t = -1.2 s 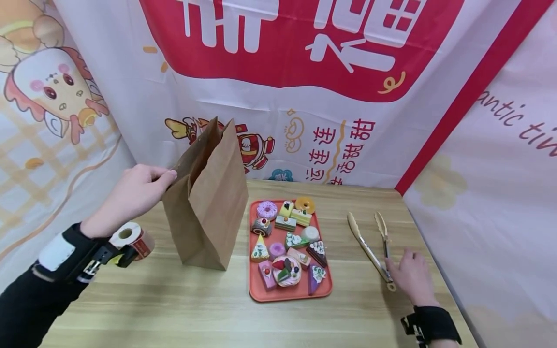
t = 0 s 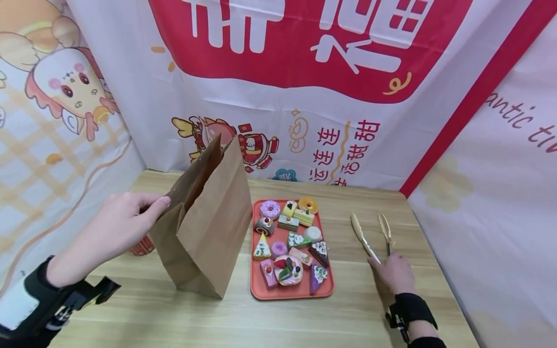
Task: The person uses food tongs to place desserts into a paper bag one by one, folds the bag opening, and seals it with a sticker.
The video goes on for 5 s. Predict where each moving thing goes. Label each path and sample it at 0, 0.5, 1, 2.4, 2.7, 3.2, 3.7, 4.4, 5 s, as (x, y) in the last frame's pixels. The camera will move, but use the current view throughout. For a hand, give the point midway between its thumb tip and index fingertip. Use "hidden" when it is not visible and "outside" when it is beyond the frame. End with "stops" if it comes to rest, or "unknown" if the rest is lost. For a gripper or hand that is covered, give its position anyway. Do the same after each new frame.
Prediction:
food tongs with cream tips: (377, 246) (379, 244) (368, 258) (349, 302) (351, 301) (356, 293) (360, 278) (353, 257) (343, 234)
purple triangular cake slice: (318, 276) (318, 276) (318, 276) (318, 276) (320, 273) (325, 262) (330, 244) (323, 224) (313, 203)
left hand: (155, 210) (155, 208) (171, 203) (159, 211) (160, 211) (156, 209) stops
right hand: (377, 260) (380, 256) (370, 269) (354, 313) (357, 312) (362, 308) (365, 293) (358, 270) (351, 248)

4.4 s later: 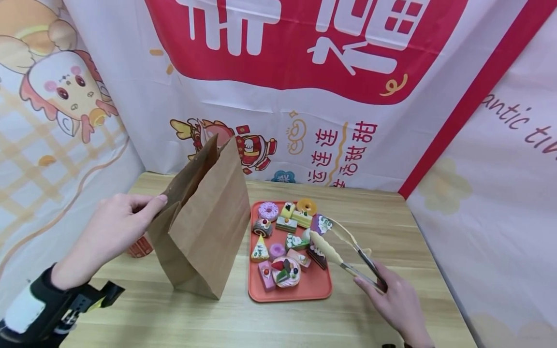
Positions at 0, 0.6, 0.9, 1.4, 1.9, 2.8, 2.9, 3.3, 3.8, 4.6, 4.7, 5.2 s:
food tongs with cream tips: (351, 258) (341, 235) (335, 217) (306, 188) (247, 169) (238, 179) (237, 179) (238, 179) (238, 179) (277, 186) (295, 197) (339, 268)
purple triangular cake slice: (321, 225) (311, 204) (304, 185) (271, 154) (208, 133) (205, 155) (205, 155) (206, 155) (205, 157) hidden hidden hidden
right hand: (356, 271) (349, 250) (342, 232) (314, 202) (261, 189) (250, 190) (250, 190) (250, 188) (251, 187) (285, 205) (302, 216) (342, 281)

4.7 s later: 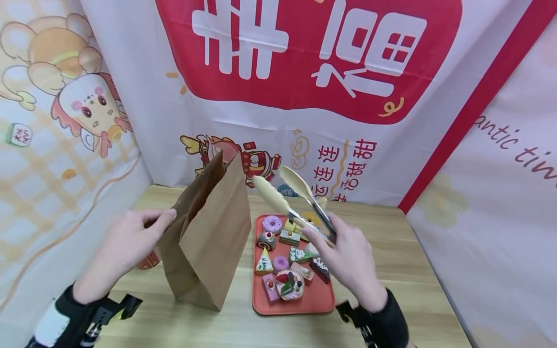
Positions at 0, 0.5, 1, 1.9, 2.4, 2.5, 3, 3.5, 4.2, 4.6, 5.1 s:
food tongs with cream tips: (301, 209) (341, 278) (333, 307) (322, 310) (324, 311) (324, 311) (327, 307) (329, 296) (330, 282) (329, 274) (326, 257)
round pink fruit-topped cake: (290, 284) (290, 284) (290, 284) (290, 278) (293, 278) (294, 278) (297, 272) (302, 257) (309, 242) (308, 232) (305, 214)
right hand: (307, 226) (345, 290) (338, 321) (329, 317) (330, 320) (331, 320) (333, 317) (334, 306) (335, 293) (335, 285) (332, 268)

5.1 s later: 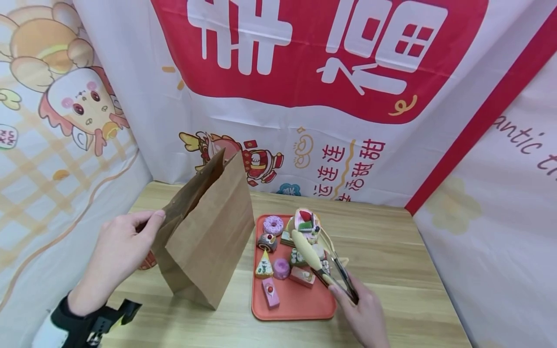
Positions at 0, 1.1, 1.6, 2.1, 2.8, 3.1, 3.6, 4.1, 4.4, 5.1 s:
food tongs with cream tips: (327, 265) (270, 192) (242, 187) (243, 189) (250, 190) (253, 191) (268, 186) (304, 199) (314, 248) (291, 309)
round pink fruit-topped cake: (305, 222) (234, 153) (203, 152) (206, 157) (215, 167) hidden hidden hidden hidden hidden
left hand: (162, 216) (151, 221) (153, 221) (154, 220) (148, 220) (148, 221) (153, 222) stops
right hand: (333, 277) (281, 212) (254, 203) (255, 199) (264, 199) (267, 202) (281, 199) (311, 216) (316, 260) (296, 325)

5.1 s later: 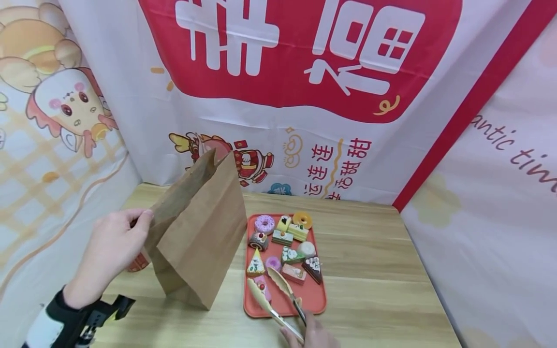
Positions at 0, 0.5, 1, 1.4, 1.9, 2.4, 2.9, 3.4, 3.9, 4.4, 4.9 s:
food tongs with cream tips: (282, 305) (280, 308) (283, 307) (285, 308) (289, 309) (289, 307) (290, 306) (293, 306) (293, 304) (298, 300) (308, 285)
pink rectangular cake with cherry: (263, 288) (263, 288) (264, 288) (266, 290) (269, 287) (271, 286) (273, 285) (276, 283) (277, 281) (282, 276) (293, 260)
right hand: (287, 320) (286, 323) (290, 325) (292, 327) (295, 327) (296, 325) (297, 326) (299, 326) (299, 323) (303, 319) (314, 306)

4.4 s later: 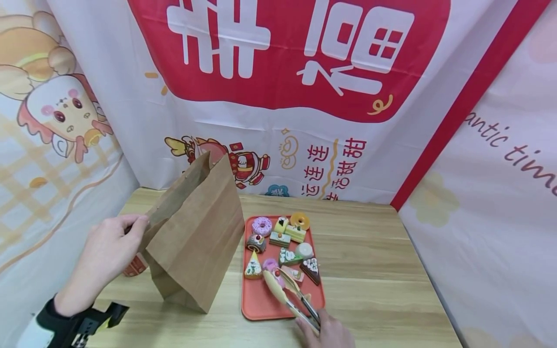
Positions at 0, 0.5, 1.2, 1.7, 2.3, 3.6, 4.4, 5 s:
food tongs with cream tips: (295, 301) (305, 286) (311, 273) (303, 258) (295, 235) (216, 183) (229, 191) (233, 192)
pink rectangular cake with cherry: (278, 276) (288, 261) (292, 245) (285, 228) (272, 206) (188, 160) (200, 197) (200, 197)
right hand: (300, 320) (311, 307) (316, 293) (309, 280) (300, 253) (233, 203) (243, 211) (249, 212)

